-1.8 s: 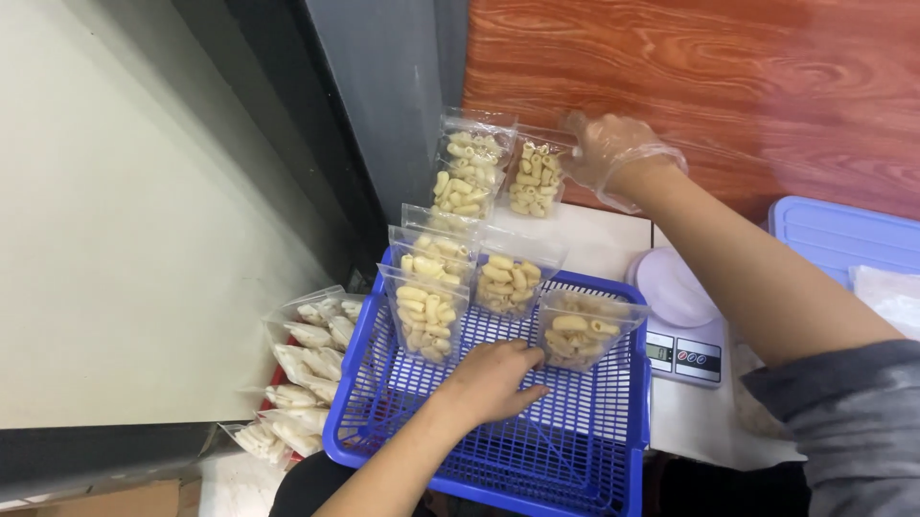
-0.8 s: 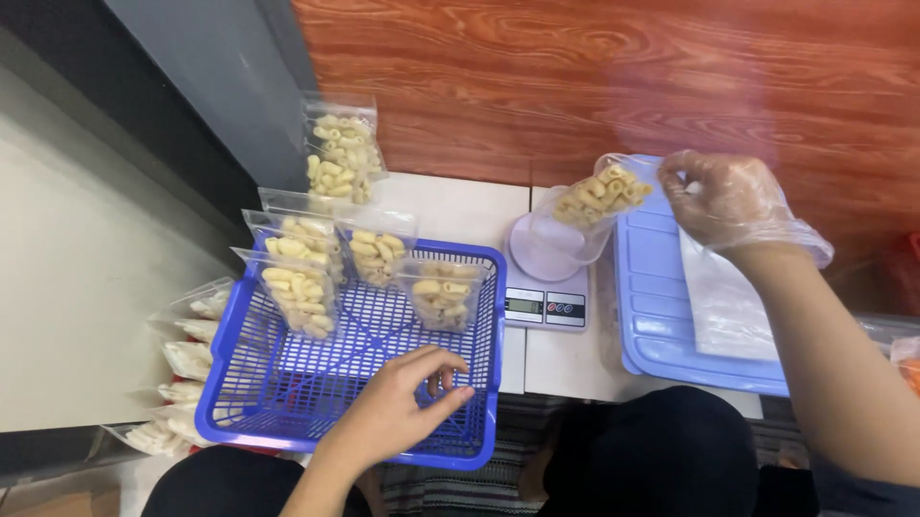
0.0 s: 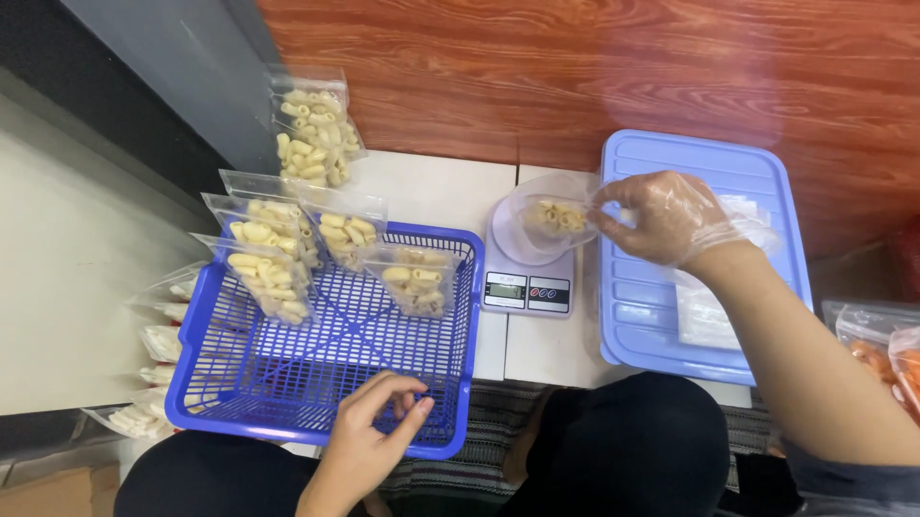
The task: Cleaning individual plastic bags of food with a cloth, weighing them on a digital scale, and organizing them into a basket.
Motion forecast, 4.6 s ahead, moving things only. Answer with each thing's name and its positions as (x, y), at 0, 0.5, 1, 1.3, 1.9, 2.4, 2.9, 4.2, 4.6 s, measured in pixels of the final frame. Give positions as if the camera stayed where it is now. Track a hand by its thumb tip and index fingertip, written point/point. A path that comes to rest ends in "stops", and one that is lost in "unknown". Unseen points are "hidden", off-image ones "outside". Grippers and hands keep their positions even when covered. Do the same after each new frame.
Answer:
clear zip bag of macaroni snacks: (558, 217) (551, 229) (560, 226) (561, 220) (396, 312) (430, 366) (403, 358) (395, 356) (391, 351)
small crumpled white cloth: (628, 217) (676, 247) (628, 257) (595, 263) (514, 280) (443, 292) (389, 301) (393, 307) (392, 284)
left hand: (425, 407)/(425, 395) (243, 360)/(231, 344) (299, 328)/(290, 318) (309, 326)/(299, 318) (421, 344)/(402, 289) (447, 364)/(419, 299) (433, 353)/(389, 278) (425, 352)/(396, 283) (392, 354)/(369, 267)
right hand: (601, 217)/(603, 208) (628, 230)/(629, 223) (589, 260)/(605, 206) (611, 232)/(604, 209) (453, 264)/(455, 245) (500, 259)/(495, 236) (415, 326)/(396, 301) (406, 320)/(395, 293) (406, 305)/(390, 286)

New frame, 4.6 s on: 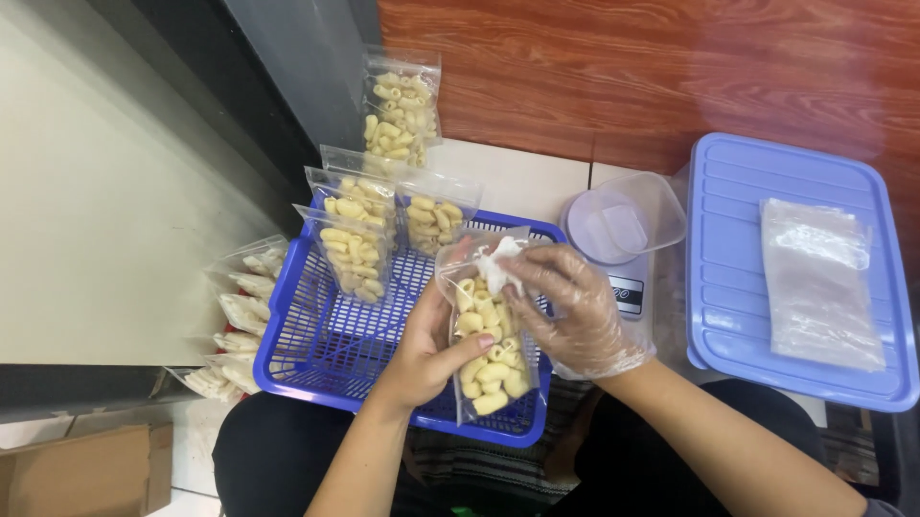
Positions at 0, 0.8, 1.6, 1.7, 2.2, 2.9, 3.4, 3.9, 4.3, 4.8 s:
clear zip bag of macaroni snacks: (489, 333) (474, 291) (493, 295) (494, 300) (458, 298) (468, 295) (459, 291) (471, 300) (418, 282) (391, 284)
small crumpled white cloth: (499, 267) (450, 353) (446, 386) (447, 394) (471, 328) (503, 269) (496, 280) (510, 262) (473, 300) (472, 309)
left hand: (494, 336)/(472, 249) (418, 262)/(478, 246) (421, 279)/(477, 259) (419, 284)/(485, 263) (444, 285)/(437, 241) (462, 310)/(464, 260) (446, 297)/(465, 260) (463, 305)/(480, 260) (386, 287)/(427, 241) (347, 306)/(362, 243)
right hand: (508, 289)/(501, 269) (473, 362)/(447, 360) (471, 396)/(449, 385) (471, 407)/(448, 394) (481, 346)/(470, 336) (496, 291)/(502, 265) (494, 303)/(499, 278) (507, 287)/(516, 257) (489, 318)/(478, 297) (483, 324)/(474, 310)

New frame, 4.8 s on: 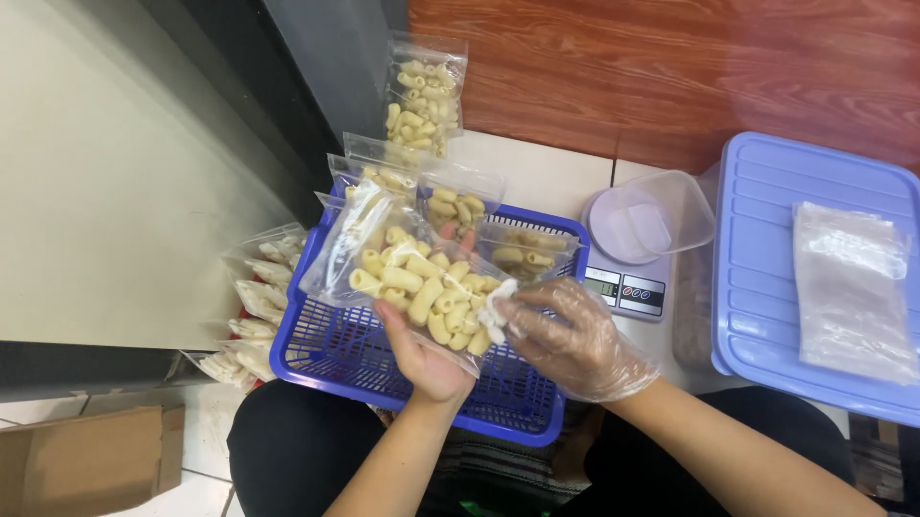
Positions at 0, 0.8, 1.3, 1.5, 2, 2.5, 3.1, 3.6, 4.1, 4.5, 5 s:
clear zip bag of macaroni snacks: (414, 280) (518, 322) (541, 349) (540, 357) (534, 341) (518, 323) (516, 337) (512, 341) (494, 306) stops
small crumpled white cloth: (497, 309) (545, 270) (559, 271) (544, 288) (567, 265) (517, 312) (491, 359) (520, 315) (489, 369) (514, 336) (531, 312)
left hand: (372, 301)/(387, 238) (501, 302)/(520, 248) (561, 355)/(550, 267) (555, 358)/(550, 280) (516, 319)/(527, 262) (479, 290)/(518, 244) (448, 291)/(521, 268) (488, 304)/(528, 264) (476, 301)/(484, 273) (518, 359)/(506, 290) (513, 313)/(499, 291)
right hand: (508, 325)/(500, 310) (550, 282)/(545, 269) (565, 291)/(570, 267) (547, 314)/(555, 285) (567, 286)/(577, 265) (526, 331)/(527, 314) (512, 380)/(482, 358) (536, 331)/(529, 321) (500, 384)/(505, 375) (517, 352)/(530, 346) (530, 321)/(542, 321)

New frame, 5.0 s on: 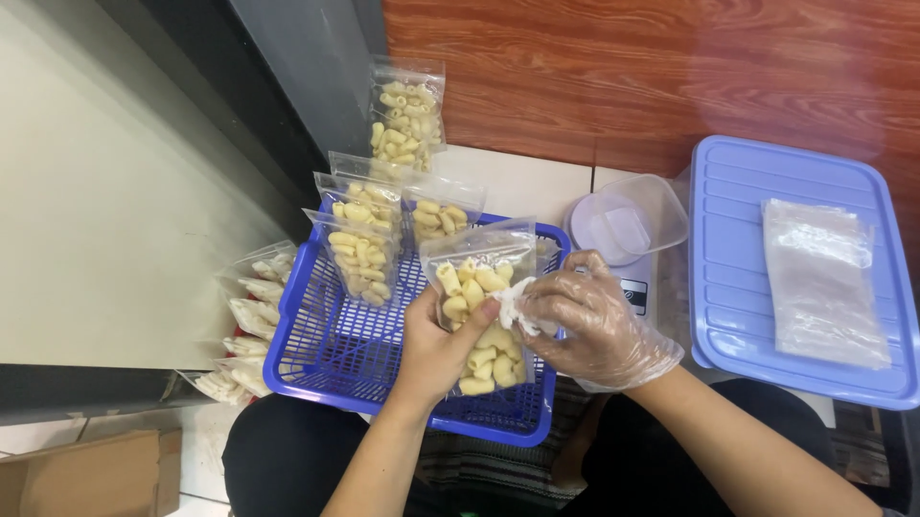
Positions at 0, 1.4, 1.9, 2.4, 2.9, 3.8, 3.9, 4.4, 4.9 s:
clear zip bag of macaroni snacks: (483, 310) (515, 360) (512, 343) (514, 346) (507, 340) (501, 336) (507, 330) (502, 339) (484, 329)
small crumpled white cloth: (513, 307) (507, 297) (533, 283) (519, 288) (517, 273) (504, 294) (520, 275) (512, 285) (567, 245)
left hand: (497, 311)/(483, 290) (542, 376)/(522, 295) (537, 356)/(515, 281) (545, 359)/(518, 276) (540, 351)/(502, 262) (532, 348)/(508, 262) (528, 346)/(510, 263) (533, 352)/(513, 264) (517, 330)/(462, 246)
right hand: (513, 316)/(524, 316) (514, 326)/(508, 296) (554, 290)/(562, 256) (512, 312)/(527, 276) (532, 313)/(506, 290) (513, 315)/(511, 291) (524, 290)/(528, 268) (511, 300)/(515, 281) (572, 243)/(576, 225)

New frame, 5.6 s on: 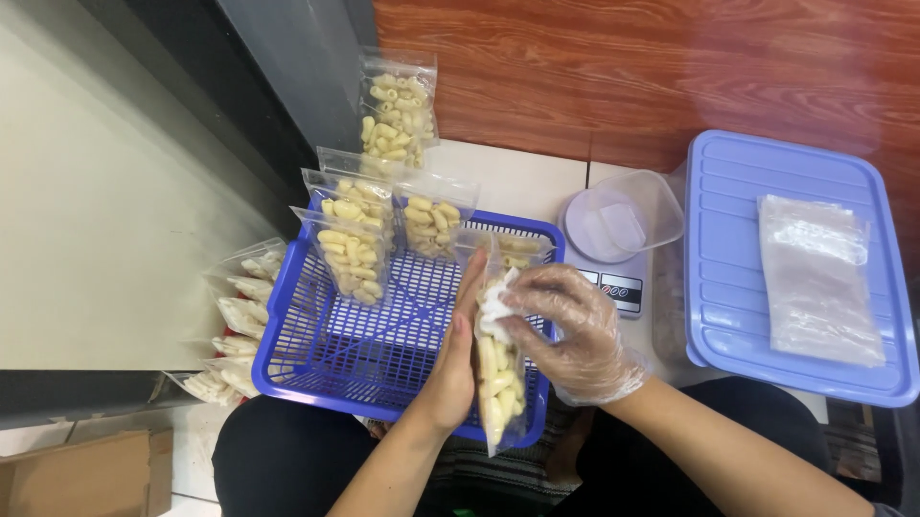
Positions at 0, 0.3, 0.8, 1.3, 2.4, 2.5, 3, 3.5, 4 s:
clear zip bag of macaroni snacks: (497, 352) (484, 345) (461, 309) (446, 309) (499, 362) (495, 356) (504, 354) (447, 331) (413, 286)
small crumpled white cloth: (496, 306) (485, 316) (459, 369) (458, 388) (492, 295) (503, 286) (519, 272) (573, 240) (603, 284)
left hand: (460, 313)/(492, 258) (469, 326)/(479, 263) (429, 298)/(447, 267) (409, 262)/(460, 237) (493, 364)/(503, 262) (493, 365)/(501, 261) (500, 361)/(504, 254) (444, 348)/(429, 246) (444, 295)/(379, 207)
right hand: (503, 324)/(506, 295) (500, 335)/(492, 308) (475, 375)/(461, 374) (472, 388)/(467, 390) (500, 291)/(504, 288) (512, 283)/(517, 280) (527, 271)/(531, 270) (577, 246)/(580, 229) (590, 264)/(577, 247)

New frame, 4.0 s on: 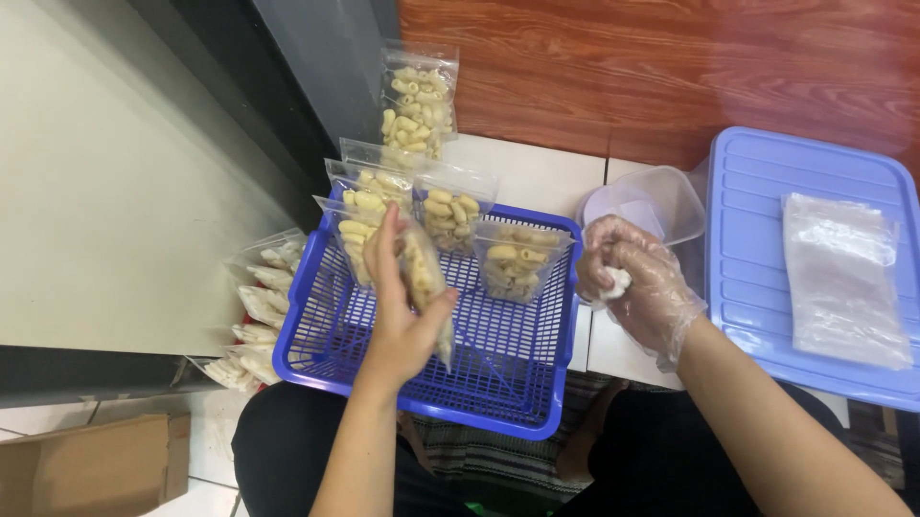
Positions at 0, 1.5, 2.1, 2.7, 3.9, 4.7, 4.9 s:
clear zip bag of macaroni snacks: (425, 280) (438, 250) (436, 237) (432, 249) (439, 236) stops
clear zip bag of macaroni snacks: (515, 264) (511, 260) (519, 244) (517, 242) (484, 267) stops
left hand: (456, 289)/(394, 201) (458, 274)/(419, 201) (460, 271)/(437, 235) (451, 274)/(439, 257) (412, 296)/(390, 289) (426, 316)/(412, 307) (428, 314)/(417, 306)
right hand: (603, 262)/(590, 245) (566, 286)/(525, 272) (538, 295)/(536, 257) (532, 289)/(520, 270) (464, 208)/(474, 193) (449, 117)/(450, 107) (447, 123)/(447, 93)

